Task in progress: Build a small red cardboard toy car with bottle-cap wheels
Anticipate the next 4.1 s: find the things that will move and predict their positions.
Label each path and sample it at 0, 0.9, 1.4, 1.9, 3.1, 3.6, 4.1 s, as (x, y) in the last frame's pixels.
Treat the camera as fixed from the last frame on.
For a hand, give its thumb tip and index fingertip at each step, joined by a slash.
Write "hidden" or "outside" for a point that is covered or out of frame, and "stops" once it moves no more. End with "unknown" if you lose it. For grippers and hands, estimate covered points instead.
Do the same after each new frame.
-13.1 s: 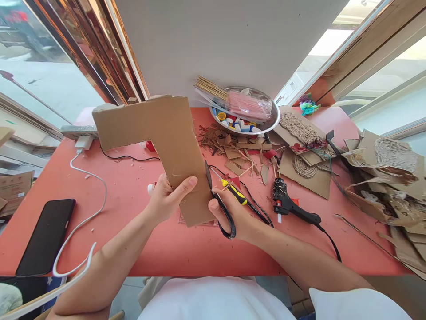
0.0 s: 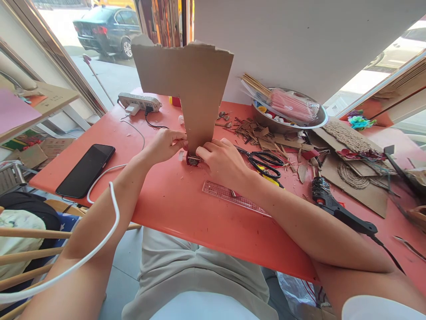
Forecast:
L-shaped cardboard piece, red on one side: (194, 89) (196, 89) (181, 89) stops
right hand: (204, 158)/(194, 158) (219, 127)/(213, 120) (295, 141)/(286, 141) (296, 157)/(283, 155) (319, 141)/(312, 145) (300, 140)/(307, 139) (314, 145)/(312, 148)

